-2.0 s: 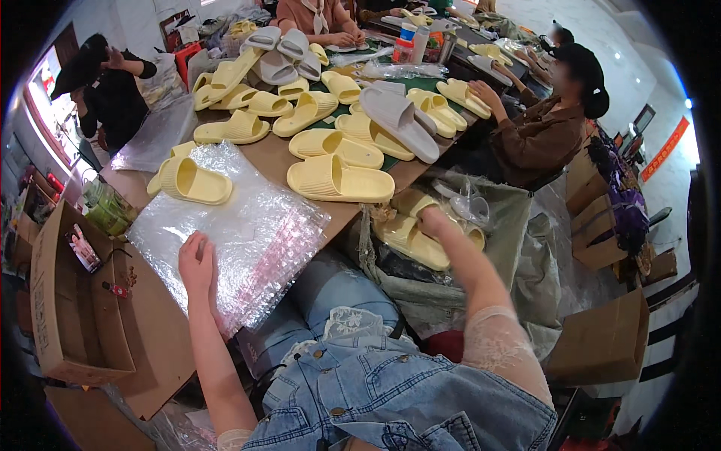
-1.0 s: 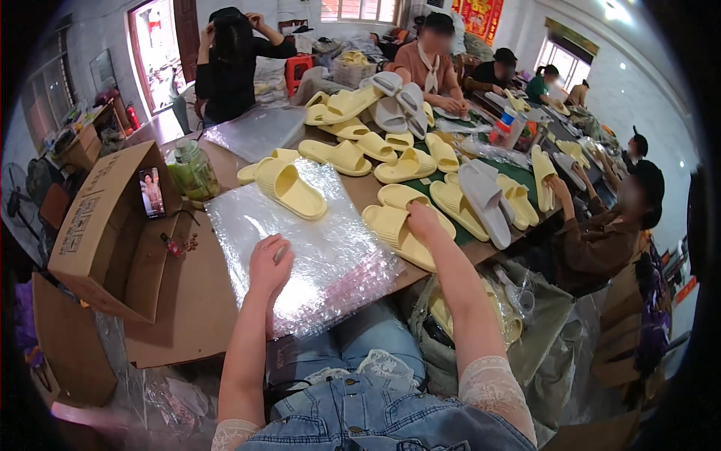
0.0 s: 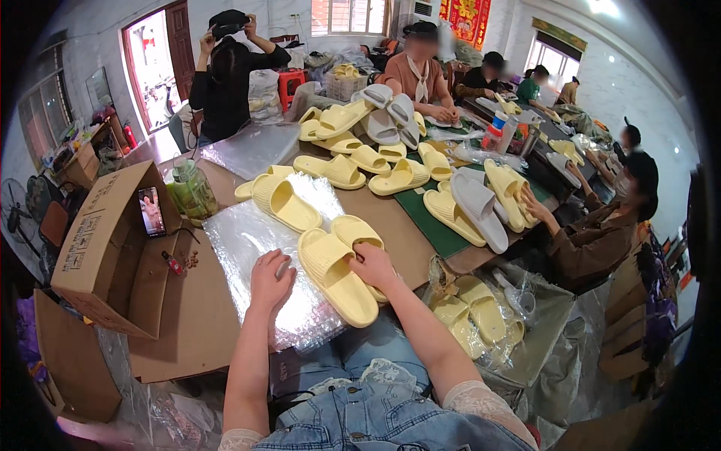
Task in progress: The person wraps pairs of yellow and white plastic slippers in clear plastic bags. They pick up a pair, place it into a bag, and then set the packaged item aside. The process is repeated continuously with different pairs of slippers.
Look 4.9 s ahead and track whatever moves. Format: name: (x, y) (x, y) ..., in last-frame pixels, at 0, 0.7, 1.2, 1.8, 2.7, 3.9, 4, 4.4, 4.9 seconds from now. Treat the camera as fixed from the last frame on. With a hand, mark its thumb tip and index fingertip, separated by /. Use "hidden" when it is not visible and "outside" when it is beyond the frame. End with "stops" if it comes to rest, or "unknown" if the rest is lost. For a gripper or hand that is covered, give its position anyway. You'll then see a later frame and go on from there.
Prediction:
pair of yellow slippers: (345, 265) (384, 271) (352, 327) (348, 325) (317, 264) stops
clear plastic bag: (282, 265) (291, 270) (307, 287) (327, 292) (329, 282) (322, 284) stops
left hand: (290, 272)/(287, 259) (305, 294)/(304, 281) (297, 276)/(295, 272) (333, 305)/(336, 296) (372, 344)/(378, 329) (292, 266)/(291, 249) stops
right hand: (348, 259)/(359, 259) (393, 267)/(398, 272) (362, 329)/(364, 317) (346, 324)/(351, 318) (312, 259)/(319, 255) stops

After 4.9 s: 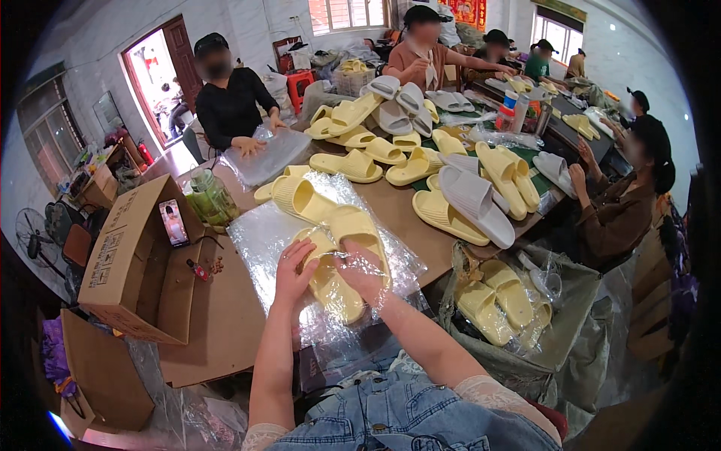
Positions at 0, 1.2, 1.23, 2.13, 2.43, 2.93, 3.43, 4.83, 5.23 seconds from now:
pair of yellow slippers: (342, 263) (338, 265) (338, 265) (338, 267) (339, 265) (338, 261) (333, 265) (370, 283) (505, 299)
clear plastic bag: (348, 281) (344, 283) (344, 283) (345, 285) (346, 284) (344, 280) (340, 281) (377, 292) (507, 305)
right hand: (335, 258)/(343, 245) (338, 257)/(347, 250) (338, 257)/(347, 250) (338, 257)/(346, 248) (336, 261)/(344, 245) (385, 292)/(390, 275) (346, 256)/(365, 250) (387, 283)/(393, 276) (502, 300)/(508, 290)

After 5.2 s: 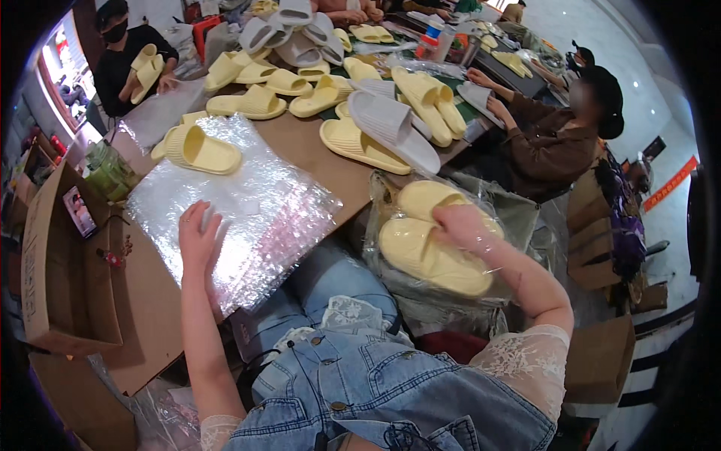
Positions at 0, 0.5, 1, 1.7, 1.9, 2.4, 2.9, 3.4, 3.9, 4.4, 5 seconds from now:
pair of yellow slippers: (442, 239) (463, 223) (452, 247) (432, 246) stops
clear plastic bag: (445, 246) (465, 231) (454, 251) (432, 246) stops
pair of white slippers: (392, 127) (392, 127) (392, 127) (392, 127) (390, 126) (347, 108) (276, 184) (281, 183) (263, 197) (271, 201) (281, 209)
right hand: (434, 233)/(440, 222) (457, 224)/(459, 220) (442, 260)/(445, 251) (425, 188)/(432, 184) (400, 135)/(408, 135) (336, 84)/(338, 87) (265, 186)/(269, 170) (291, 153)/(300, 156) (260, 183)/(277, 178) (266, 193)/(280, 191) (277, 203)/(290, 203)

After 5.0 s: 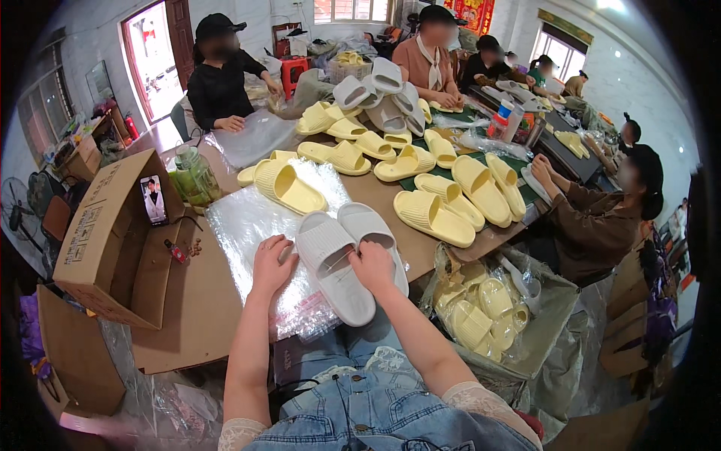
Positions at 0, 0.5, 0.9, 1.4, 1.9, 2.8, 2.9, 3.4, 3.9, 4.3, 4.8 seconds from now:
pair of white slippers: (351, 259) (352, 259) (351, 260) (352, 259) (355, 261) (379, 279) (396, 277) (400, 285) (387, 314) (382, 311) (338, 293)
clear plastic bag: hidden hidden hidden hidden hidden (291, 255) (291, 255) (295, 262) (316, 272) (338, 279) (345, 297)
left hand: (294, 257)/(290, 244) (295, 258)/(290, 245) (295, 257)/(290, 244) (294, 257)/(290, 244) (295, 257)/(290, 245) (299, 265)/(291, 244) (309, 280)/(298, 251) (302, 271)/(301, 266) (314, 258)/(314, 257) (352, 282)/(354, 276) (397, 326)/(404, 318)
right hand: (350, 253)/(361, 256) (350, 253)/(361, 256) (350, 252)/(361, 256) (350, 252)/(361, 256) (351, 253)/(362, 257) (389, 284)/(396, 287) (408, 281)/(414, 285) (417, 289)/(418, 288) (402, 323)/(403, 311) (376, 315)/(386, 307) (347, 304)/(350, 296)

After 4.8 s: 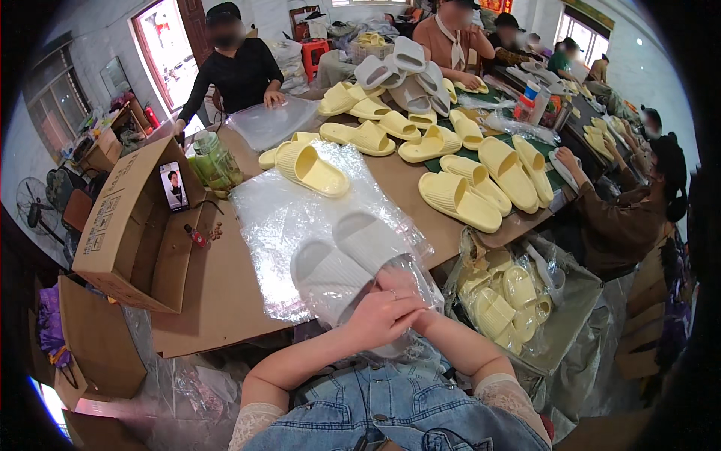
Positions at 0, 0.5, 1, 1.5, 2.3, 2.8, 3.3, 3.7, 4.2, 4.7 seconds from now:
pair of white slippers: (360, 276) (348, 228) stops
clear plastic bag: (366, 282) (358, 259) (356, 255) stops
left hand: (418, 314)/(425, 305) (380, 279)/(383, 263) (335, 254)/(338, 235) (331, 248)/(335, 237) unknown
right hand: (369, 288)/(372, 280) (349, 233)/(359, 228) (346, 232)/(360, 228) (347, 231)/(361, 227) (346, 232)/(361, 230) (346, 232)/(361, 229) (346, 232)/(361, 230) (346, 233)/(361, 228) stops

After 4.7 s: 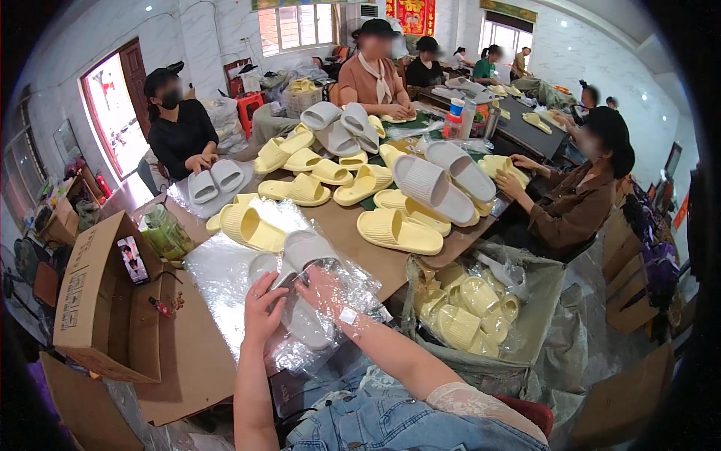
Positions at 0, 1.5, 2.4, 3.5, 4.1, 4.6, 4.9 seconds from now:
pair of white slippers: (299, 284) (300, 285) (299, 285) (441, 329) (450, 313) (425, 306) (434, 298)
clear plastic bag: (306, 301) (311, 300) (306, 301) (441, 334) (452, 317) (427, 309) (435, 303)
left hand: (282, 301)/(284, 291) (283, 299)/(285, 291) (282, 300)/(274, 277) (278, 298)/(262, 279) (276, 300)/(265, 284) (279, 299)/(269, 286) unknown
right hand: (296, 283)/(308, 273) (302, 302)/(308, 278) (296, 288)/(312, 280) (456, 318)/(467, 314) (442, 288)/(449, 285) (420, 289)/(420, 287) (428, 282)/(432, 276)

